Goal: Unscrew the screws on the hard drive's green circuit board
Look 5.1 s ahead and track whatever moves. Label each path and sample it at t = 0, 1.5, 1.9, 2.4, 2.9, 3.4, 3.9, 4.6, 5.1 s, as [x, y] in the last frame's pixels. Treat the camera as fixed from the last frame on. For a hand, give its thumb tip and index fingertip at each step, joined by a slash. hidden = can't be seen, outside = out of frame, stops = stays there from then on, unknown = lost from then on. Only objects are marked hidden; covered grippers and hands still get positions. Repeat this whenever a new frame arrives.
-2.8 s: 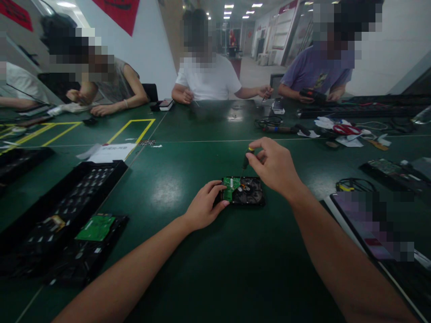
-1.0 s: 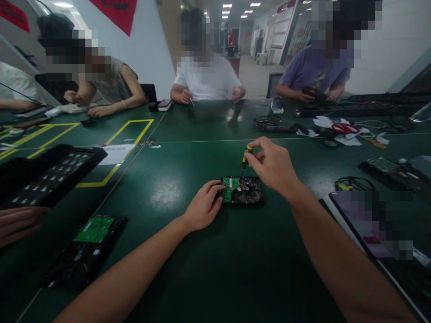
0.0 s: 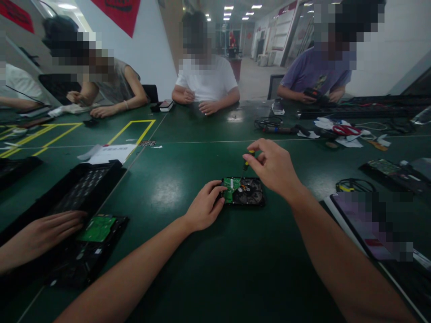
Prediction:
left hand: [223, 199]/[229, 188] [229, 206]/[236, 201] stops
right hand: [248, 155]/[249, 152] [248, 154]/[251, 153] [252, 154]/[252, 151] [252, 153]/[252, 150] [251, 154]/[249, 152] [250, 156]/[251, 151] [252, 154]/[251, 152] [247, 156]/[251, 154] [246, 159]/[246, 161]

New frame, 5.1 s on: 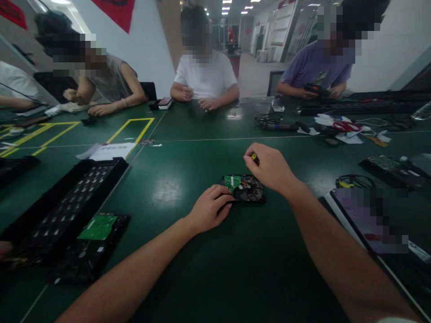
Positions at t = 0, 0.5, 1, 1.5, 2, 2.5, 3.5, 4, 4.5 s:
yellow and black screwdriver: [255, 159] [252, 160] [251, 165] [247, 162] [249, 165] [246, 163] [246, 163] [248, 166] [244, 162]
left hand: [230, 205]/[237, 200] [230, 206]/[236, 201] [230, 205]/[236, 201] [230, 205]/[236, 201] [230, 205]/[236, 201] [229, 204]/[236, 200] [225, 194]/[227, 185] stops
right hand: [247, 157]/[247, 159] [243, 157]/[243, 160] [252, 158]/[247, 162] [251, 155]/[246, 154] [248, 154]/[251, 154] [249, 151]/[241, 149] [249, 151]/[240, 148] [244, 153]/[245, 160] [245, 153]/[240, 152]

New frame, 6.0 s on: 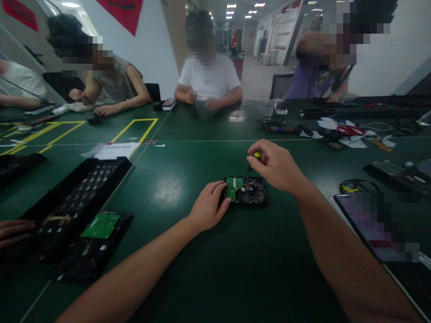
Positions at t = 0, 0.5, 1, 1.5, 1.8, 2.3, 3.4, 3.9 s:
left hand: [229, 199]/[229, 184] [228, 198]/[229, 190] [227, 197]/[228, 194] [228, 198]/[225, 201] [225, 195]/[222, 201] [223, 193]/[223, 196] stops

